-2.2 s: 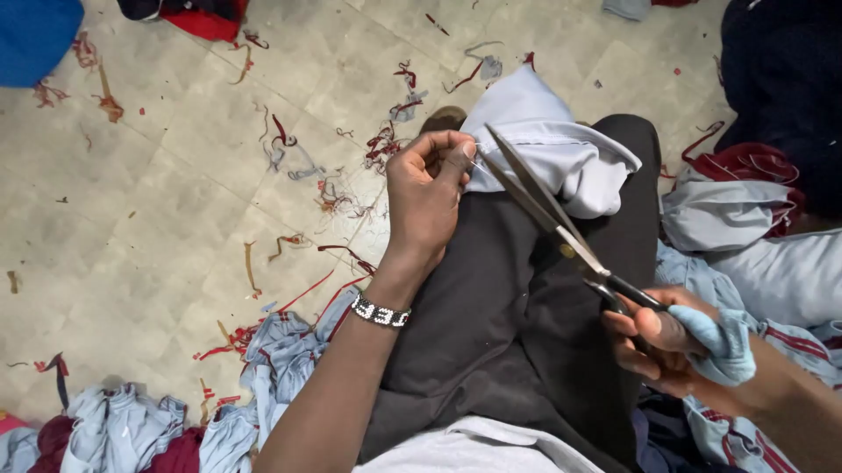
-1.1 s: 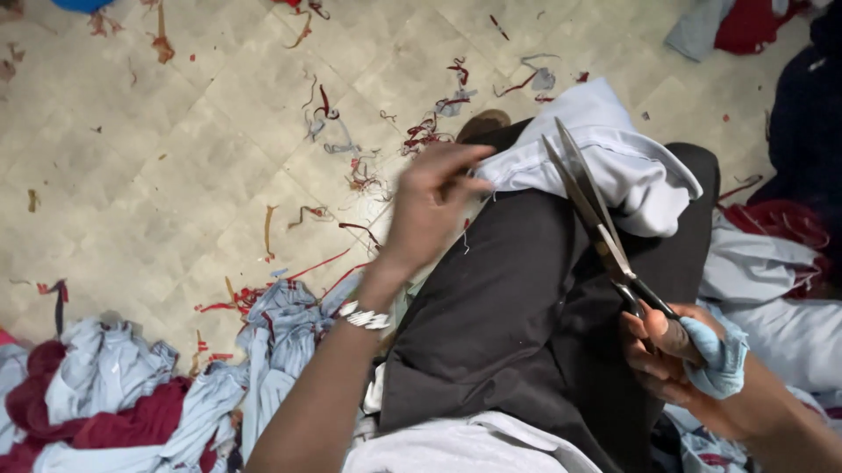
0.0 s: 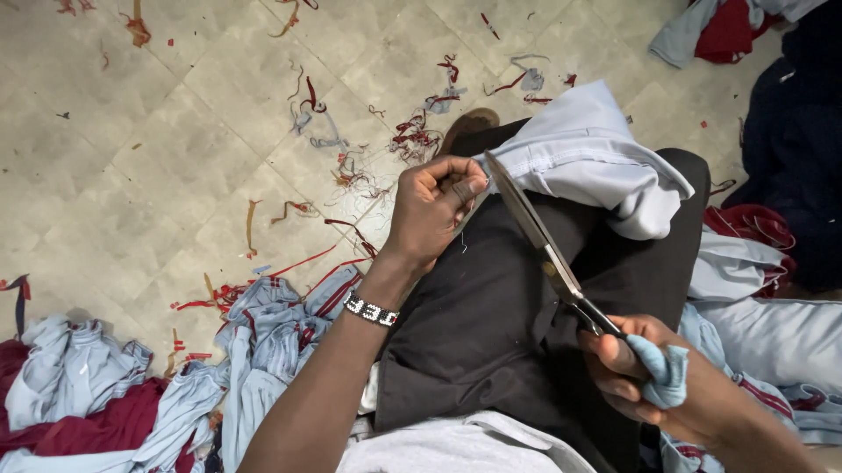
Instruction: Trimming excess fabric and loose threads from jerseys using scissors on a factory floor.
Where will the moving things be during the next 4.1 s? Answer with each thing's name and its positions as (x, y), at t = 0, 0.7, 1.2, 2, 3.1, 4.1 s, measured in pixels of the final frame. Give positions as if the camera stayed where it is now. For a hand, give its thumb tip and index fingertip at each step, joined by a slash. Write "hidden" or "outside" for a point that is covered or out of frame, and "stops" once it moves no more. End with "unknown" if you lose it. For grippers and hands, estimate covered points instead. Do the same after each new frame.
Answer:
large tailor's scissors with cloth-wrapped handle: (556, 268) (617, 249) (597, 285) (677, 152) (721, 170) (539, 111)
light grey jersey with maroon sleeves: (592, 158) (611, 164) (603, 162) (596, 158) (586, 116) (517, 126)
left hand: (483, 186)/(484, 181) (550, 178)/(542, 170) (516, 162)/(525, 163) (567, 214)/(582, 212) (457, 5)/(454, 8) (403, 109)/(400, 128)
right hand: (602, 341)/(606, 359) (650, 319)/(629, 334) (660, 373)/(631, 376) (573, 217)/(603, 225) (650, 266)/(682, 243) (513, 215)/(533, 210)

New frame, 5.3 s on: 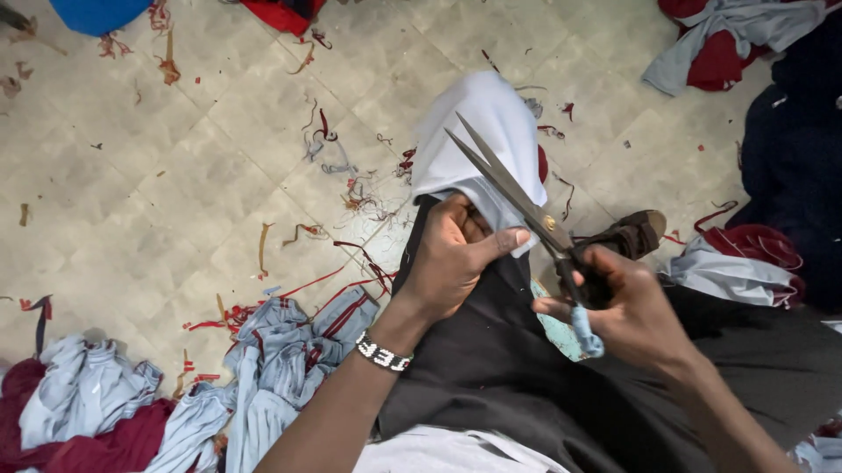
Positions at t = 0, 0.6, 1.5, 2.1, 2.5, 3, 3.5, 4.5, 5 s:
large tailor's scissors with cloth-wrapped handle: (549, 225) (588, 285) (577, 286) (570, 283) (572, 286) (567, 285) (569, 285) (556, 271) (556, 266)
light grey jersey with maroon sleeves: (480, 151) (484, 159) (491, 160) (492, 161) (491, 163) (491, 165) stops
left hand: (518, 242)/(509, 207) (509, 262)/(506, 184) (515, 262)/(492, 177) (518, 267)/(500, 213) (509, 247)/(506, 216) (509, 252)/(495, 222) (510, 259)/(490, 236) (498, 248)/(483, 219) (502, 259)/(484, 192)
right hand: (539, 316)/(573, 298) (588, 374)/(634, 354) (571, 388)/(625, 357) (567, 376)/(616, 359) (577, 377)/(609, 364) (561, 381)/(612, 360) (567, 380)/(588, 353) (553, 365)/(601, 351) (555, 360)/(588, 345)

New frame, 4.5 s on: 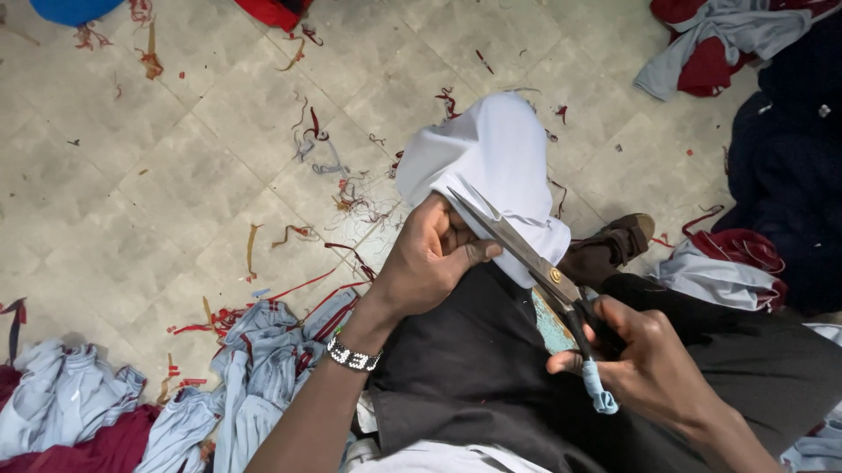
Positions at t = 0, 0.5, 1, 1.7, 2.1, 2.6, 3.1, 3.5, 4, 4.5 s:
large tailor's scissors with cloth-wrapped handle: (554, 276) (553, 270) (563, 279) (554, 278) (550, 272) (546, 276) (544, 276) (538, 266) (535, 269) (538, 274)
left hand: (497, 253)/(483, 223) (501, 264)/(483, 195) (483, 230)/(477, 216) (488, 247)/(475, 219) (492, 252)/(468, 227) (464, 238)/(466, 206) (481, 251)/(467, 212) (486, 261)/(469, 197) (470, 239)/(466, 181) (478, 259)/(467, 198)
right hand: (549, 371)/(596, 357) (551, 366)/(583, 350) (556, 373)/(604, 357) (553, 378)/(600, 360) (550, 369)/(587, 351) (541, 371)/(590, 353) (544, 368)/(575, 354) (540, 363)/(569, 345) (530, 366)/(574, 348) (540, 370)/(563, 351)

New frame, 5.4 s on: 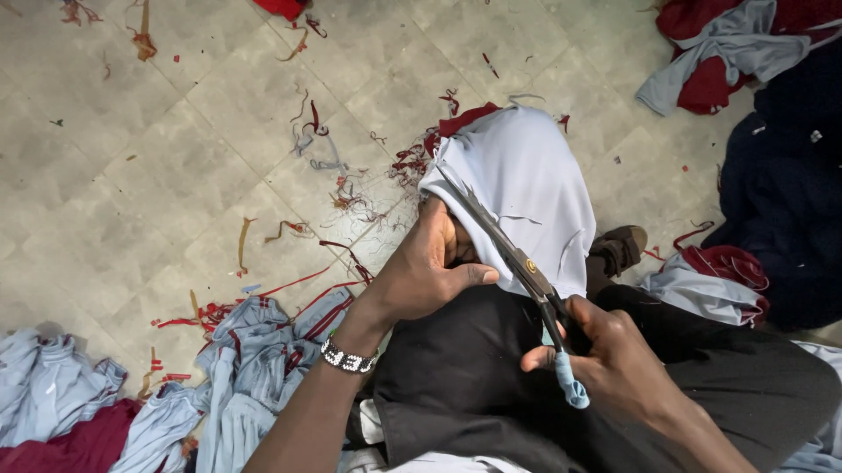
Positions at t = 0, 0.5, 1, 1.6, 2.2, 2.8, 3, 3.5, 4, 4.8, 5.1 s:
large tailor's scissors with cloth-wrapped handle: (529, 267) (536, 270) (551, 284) (569, 300) (562, 298) (557, 292) (556, 291) (565, 307) (569, 302) (565, 297) (555, 274)
left hand: (490, 278)/(477, 202) (477, 234)/(479, 210) (491, 253)/(491, 206) (505, 245)/(505, 214) (509, 258)/(503, 232) (509, 260)/(502, 217) (510, 258)/(504, 209) (491, 232)/(492, 209) (497, 238)/(502, 211) (500, 240)/(500, 211) (506, 246)/(502, 221)
right hand: (523, 366)/(562, 355) (524, 371)/(559, 353) (538, 381)/(582, 363) (552, 394)/(590, 372) (546, 397)/(595, 372) (544, 385)/(582, 371) (548, 384)/(574, 364) (546, 397)/(595, 383) (548, 391)/(594, 379) (547, 384)/(592, 369) (535, 362)/(576, 349)

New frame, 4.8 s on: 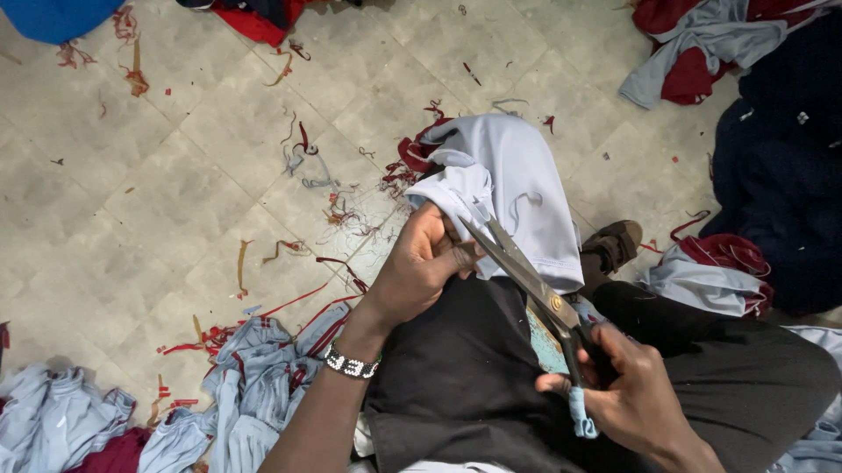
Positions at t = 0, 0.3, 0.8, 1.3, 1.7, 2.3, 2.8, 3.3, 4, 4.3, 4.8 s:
large tailor's scissors with cloth-wrapped handle: (554, 302) (541, 280) (534, 272) (535, 262) (576, 162) (769, 267) outside (829, 255) (773, 171) (803, 215) (662, 162)
light grey jersey with maroon sleeves: (500, 192) (503, 193) (504, 194) (502, 195) (502, 191) (712, 190) (680, 238) (663, 266) (641, 261) (662, 259) (669, 238)
left hand: (480, 251)/(479, 222) (487, 257)/(482, 231) (488, 258)/(477, 244) (487, 263)/(479, 245) (496, 249)/(494, 235) (515, 126)/(533, 102) (585, 106)/(606, 85) (642, 421)/(645, 417) (474, 204)/(495, 202) (536, 169)/(551, 164) (554, 213)/(529, 196)
right hand: (541, 390)/(585, 373) (527, 369)/(567, 354) (521, 366)/(568, 348) (534, 347)/(549, 328) (525, 250)/(559, 244) outside (787, 395)/(826, 414) (774, 352)/(772, 328) (715, 273)/(727, 259) (768, 298)/(786, 298) (614, 240)/(640, 241)

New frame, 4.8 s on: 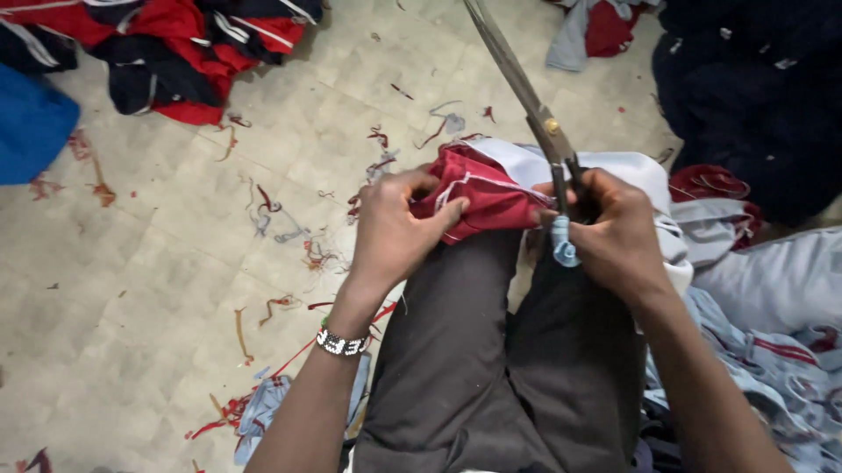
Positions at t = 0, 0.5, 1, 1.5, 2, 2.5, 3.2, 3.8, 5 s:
large tailor's scissors with cloth-wrapped handle: (549, 127) (637, 108) (502, 160) (489, 155) (495, 171) (491, 180) (518, 288) stops
light grey jersey with maroon sleeves: (579, 194) (611, 194) (609, 228) (587, 231) (596, 224) (607, 223) (611, 227) (663, 220) (673, 231)
left hand: (467, 206)/(443, 197) (571, 170)/(561, 192) (445, 246)/(459, 179) (456, 246)/(466, 225) (453, 213)/(453, 212) (453, 206)/(457, 208) (445, 195)/(450, 199) (457, 188)/(457, 187) (470, 211)/(486, 198)
right hand: (533, 212)/(561, 205) (567, 207)/(600, 202) (467, 247)/(499, 250) (479, 232)/(494, 237) (490, 239)/(503, 245) (488, 245)/(497, 251) (557, 357)/(565, 379) (545, 357)/(565, 396) (539, 354)/(533, 376)

